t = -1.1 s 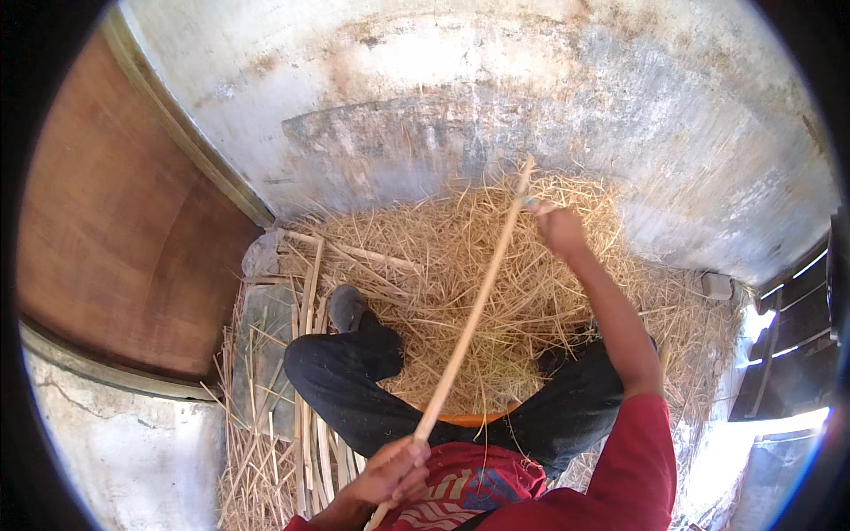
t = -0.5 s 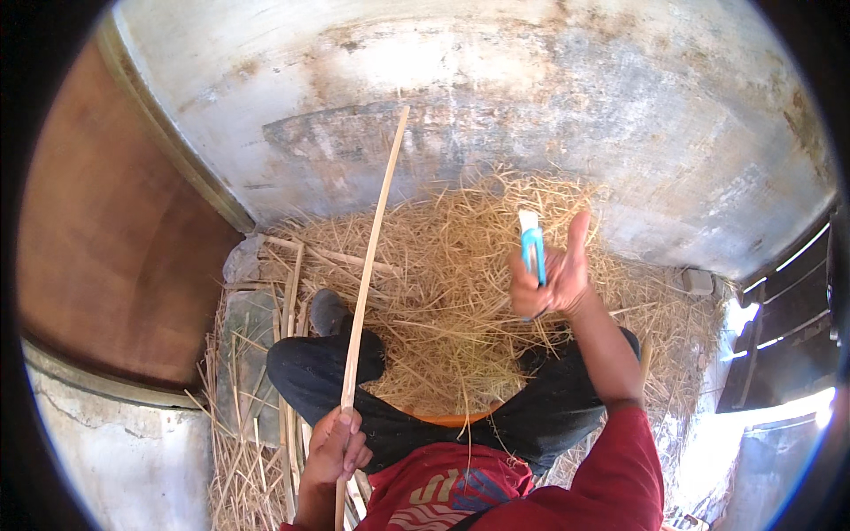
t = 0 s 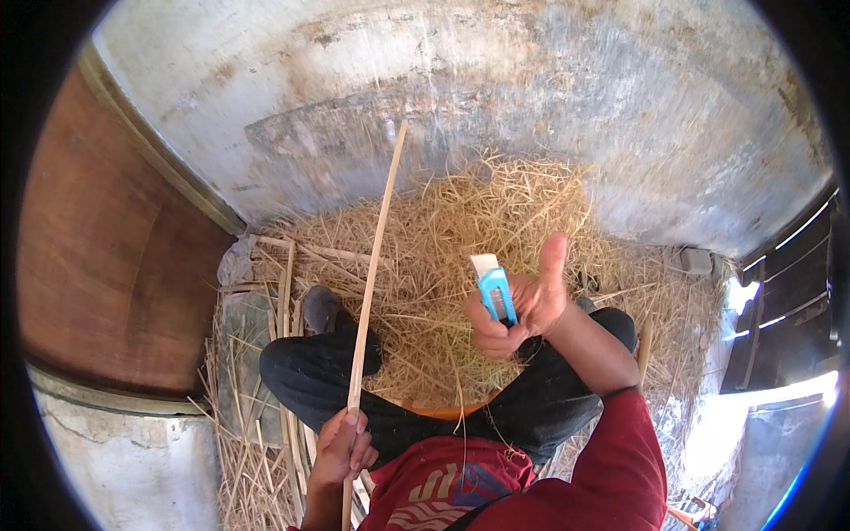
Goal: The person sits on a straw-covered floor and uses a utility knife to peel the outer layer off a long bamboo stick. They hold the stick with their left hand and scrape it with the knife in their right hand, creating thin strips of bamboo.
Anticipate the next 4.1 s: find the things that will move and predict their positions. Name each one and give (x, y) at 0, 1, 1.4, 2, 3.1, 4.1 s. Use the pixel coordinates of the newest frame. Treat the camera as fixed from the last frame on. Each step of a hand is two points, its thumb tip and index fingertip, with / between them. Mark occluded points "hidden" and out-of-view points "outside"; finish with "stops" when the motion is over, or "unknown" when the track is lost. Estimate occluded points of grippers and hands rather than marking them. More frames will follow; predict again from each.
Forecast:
blue utility knife: (497, 300) (478, 299) (485, 294) (495, 296) (481, 299) (485, 299)
right hand: (566, 230)/(508, 327) (463, 302)/(456, 328) (470, 287)/(475, 322) (490, 290)/(497, 337) (464, 296)/(471, 329) (479, 283)/(477, 328)

